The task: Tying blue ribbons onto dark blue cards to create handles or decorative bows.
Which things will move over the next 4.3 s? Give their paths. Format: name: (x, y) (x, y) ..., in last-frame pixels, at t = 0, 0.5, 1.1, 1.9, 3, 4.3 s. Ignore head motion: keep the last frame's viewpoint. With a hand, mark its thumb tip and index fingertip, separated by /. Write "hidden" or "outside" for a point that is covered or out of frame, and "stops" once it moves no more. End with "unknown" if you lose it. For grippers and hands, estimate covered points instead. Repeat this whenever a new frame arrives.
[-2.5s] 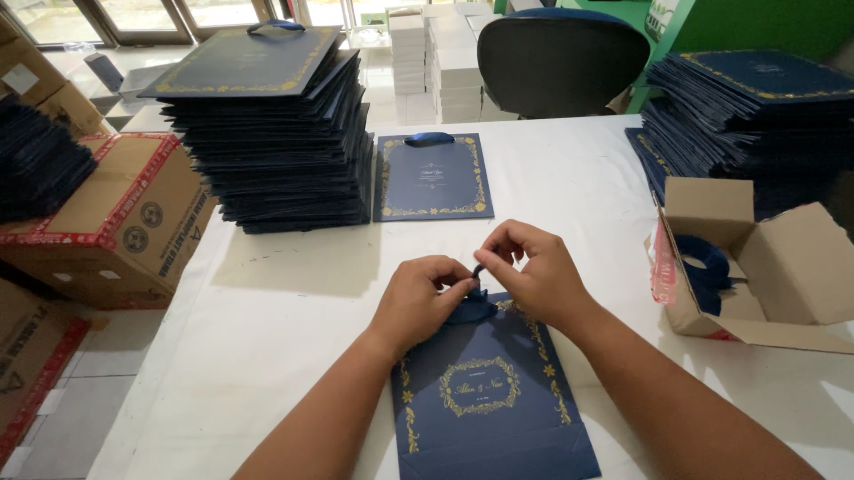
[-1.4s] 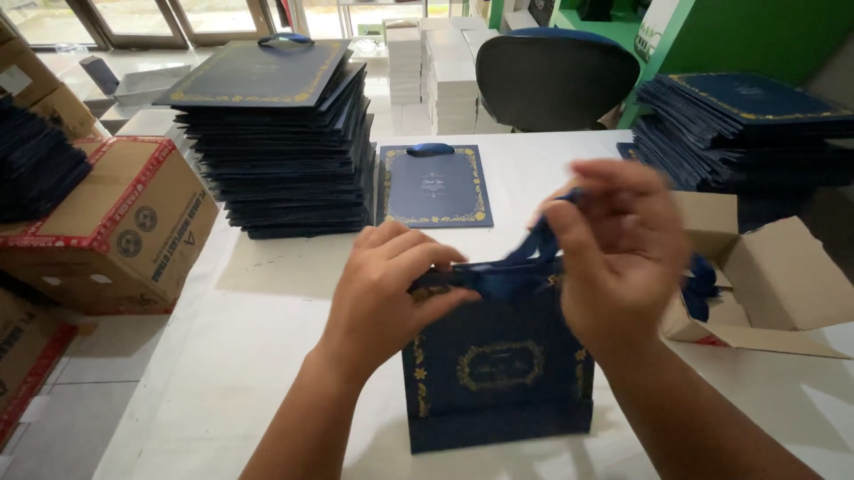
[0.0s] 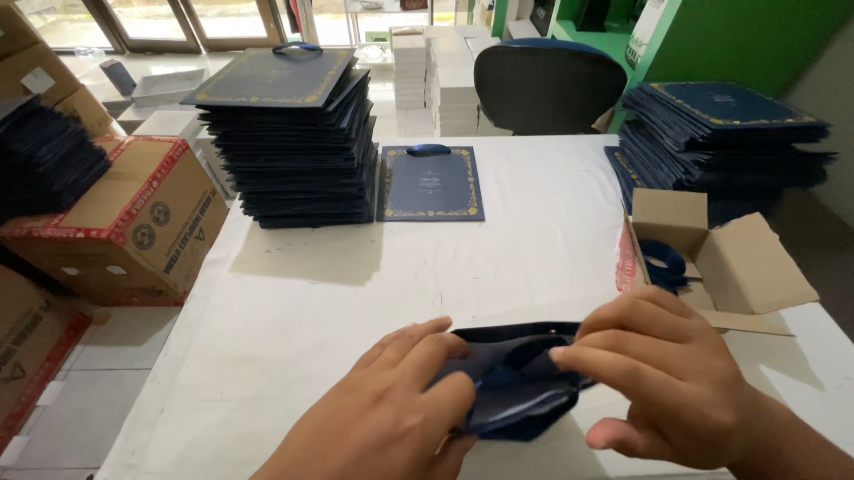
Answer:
dark blue paper gift bag with gold border: (514, 387) (497, 375) (526, 255) (478, 322) stops
blue satin ribbon handle: (523, 411) (518, 403) (452, 205) hidden hidden hidden
blue satin ribbon strip: hidden hidden hidden hidden (668, 261) (603, 204)
left hand: (471, 441)/(452, 407) (471, 427)/(464, 364) (407, 234)/(405, 230) (474, 308)/(478, 261) (480, 313)/(482, 267) (478, 342)/(420, 207)
right hand: (592, 439)/(560, 360) (578, 409)/(580, 362) (569, 344)/(575, 292) (464, 408)/(462, 317) (681, 264)/(685, 268) (518, 300)/(512, 308)

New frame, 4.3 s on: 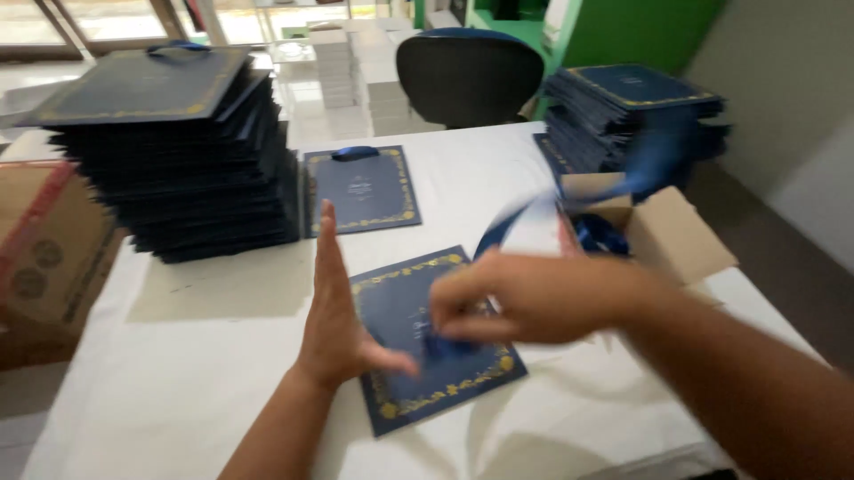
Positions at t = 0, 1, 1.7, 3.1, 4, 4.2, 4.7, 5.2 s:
blue satin ribbon strip: (534, 207) (470, 261) (469, 283) (515, 273) stops
left hand: (423, 368)/(340, 228) (422, 328)/(417, 330) (411, 305)/(405, 322) (421, 300)/(422, 301) (422, 304)/(421, 307) (421, 306)/(425, 297) (414, 304)/(421, 305) (410, 311)/(425, 308)
right hand: (459, 320)/(454, 328) (501, 213)/(492, 206) (472, 293)/(478, 279) (432, 303)/(431, 301) (431, 310)/(428, 311) (432, 308)/(428, 312) (435, 311)/(429, 309) (432, 302)/(423, 298)

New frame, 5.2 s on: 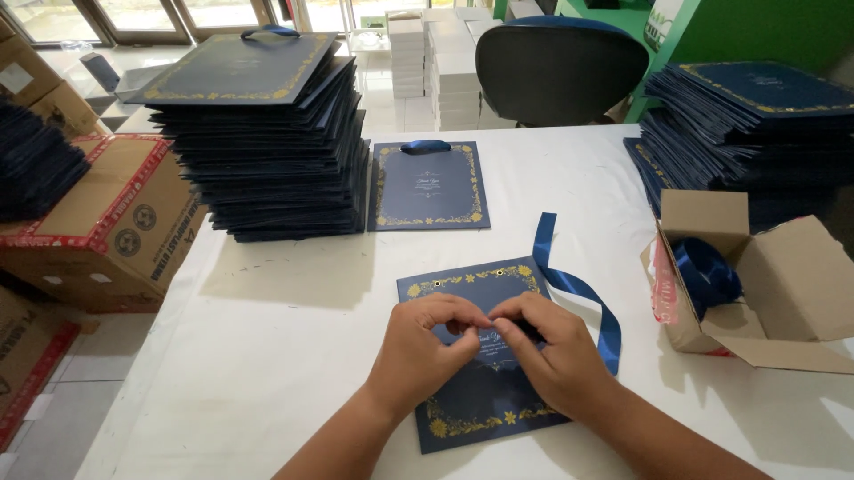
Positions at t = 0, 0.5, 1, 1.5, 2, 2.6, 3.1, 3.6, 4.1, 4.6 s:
dark blue paper gift bag with gold border: (487, 351) (487, 351) (487, 351) (488, 351) (484, 372) (481, 418) (484, 428) (483, 434) (482, 440) (490, 441)
left hand: (475, 328)/(491, 327) (486, 329)/(490, 320) (481, 317)/(482, 327) (490, 326)/(485, 268) (490, 327)/(474, 270) (478, 339)/(469, 337) (458, 343)/(483, 345) (459, 345)/(481, 346) (452, 344)/(481, 356) (483, 361)/(497, 364)
right hand: (500, 321)/(489, 314) (499, 322)/(493, 324) (491, 335)/(489, 324) (501, 321)/(502, 319) (500, 324)/(503, 328) (492, 332)/(496, 334) (495, 349)/(499, 352) (489, 349)/(493, 349) (487, 363)/(489, 365) (496, 368)/(499, 373)

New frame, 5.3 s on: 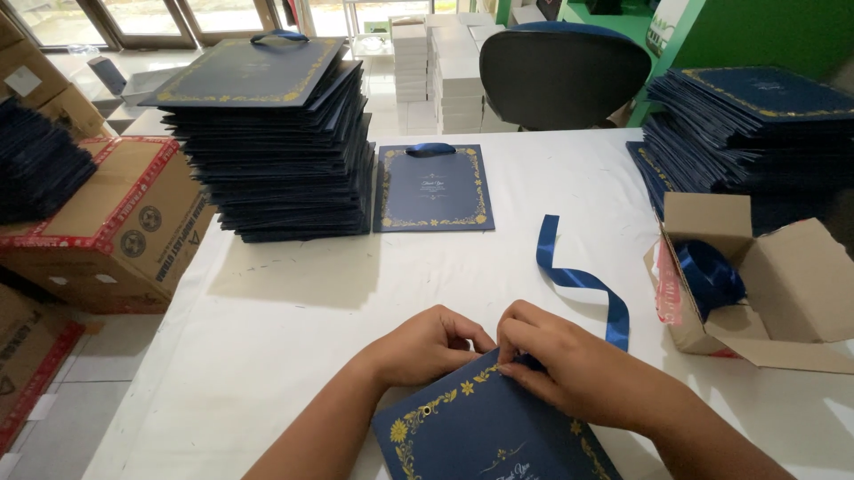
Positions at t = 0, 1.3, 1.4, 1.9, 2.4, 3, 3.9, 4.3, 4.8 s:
blue satin ribbon strip: (617, 307) (516, 358) (520, 356) (507, 316) (464, 306) (413, 313) (510, 328) (507, 335) (504, 343)
left hand: (494, 363)/(503, 366) (421, 271)/(419, 252) (439, 278)/(439, 276) (527, 370)/(508, 353) (479, 297)/(486, 296) (314, 233)/(341, 224) (491, 311)/(490, 281) (491, 316)/(492, 296) (492, 326)/(498, 315)
right hand: (505, 368)/(510, 373) (526, 310)/(523, 304) (544, 297)/(557, 314) (522, 301)/(532, 314) (487, 333)/(494, 312) (494, 327)/(486, 340) (505, 329)/(505, 296) (501, 325)/(504, 322) (506, 322)/(503, 326)

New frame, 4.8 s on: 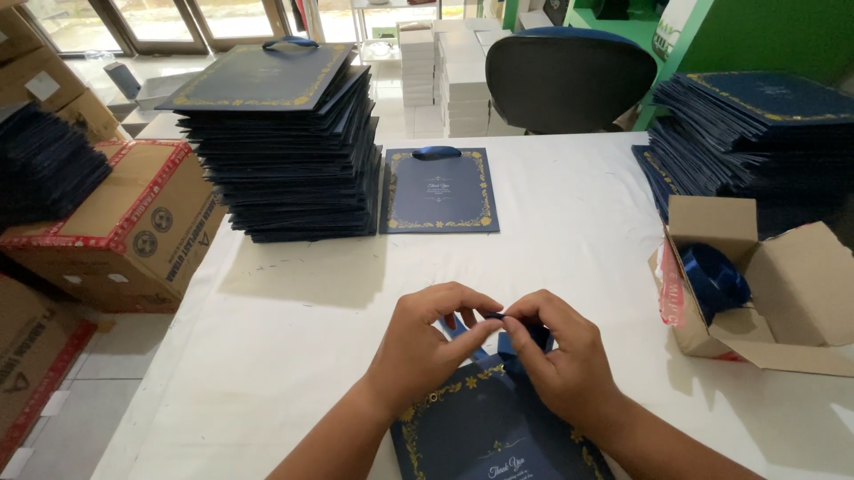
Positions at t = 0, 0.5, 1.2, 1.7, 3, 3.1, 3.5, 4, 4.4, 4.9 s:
left hand: (496, 322)/(502, 311) (494, 321)/(501, 311) (486, 320)/(492, 320) (473, 326)/(495, 329) (486, 330)/(499, 329) (483, 329)/(498, 328) (476, 324)/(492, 325) (488, 329)/(500, 304) (484, 319)/(495, 309) (497, 324)/(494, 317)
right hand: (509, 319)/(506, 323) (506, 322)/(502, 321) (508, 329)/(502, 324) (508, 329)/(504, 329) (501, 312)/(496, 338) (500, 313)/(497, 335) stops

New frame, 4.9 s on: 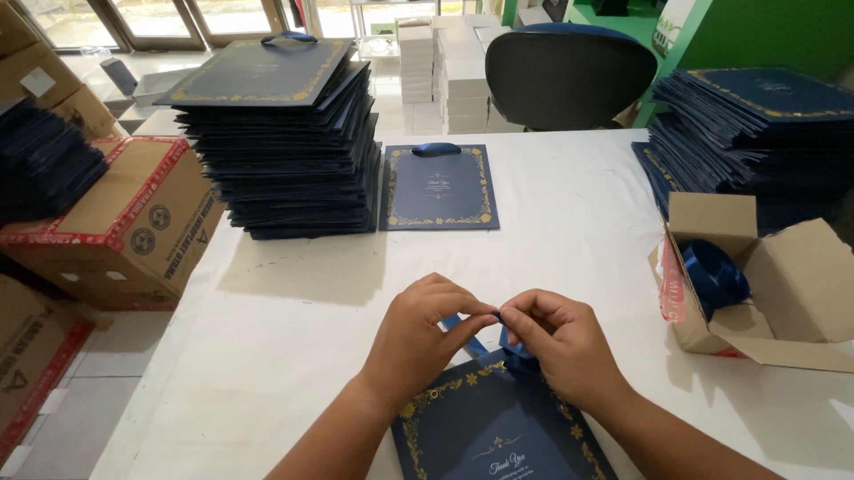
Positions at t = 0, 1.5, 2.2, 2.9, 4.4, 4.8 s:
dark blue paper gift bag with gold border: (503, 439) (503, 439) (503, 439) (555, 411) (543, 413) (539, 418)
blue satin ribbon strip: (508, 344) (484, 343) (470, 335) (557, 299) (547, 298) (545, 298)
left hand: (496, 321)/(493, 314) (484, 320)/(485, 336) (441, 408)/(425, 388) (483, 332)/(490, 341) (467, 331)/(479, 341) (465, 357)/(474, 352)
right hand: (505, 309)/(498, 326) (494, 333)/(491, 326) (492, 336)/(491, 334) (492, 342)/(492, 342) (485, 354)/(493, 357) (482, 366)/(492, 368)

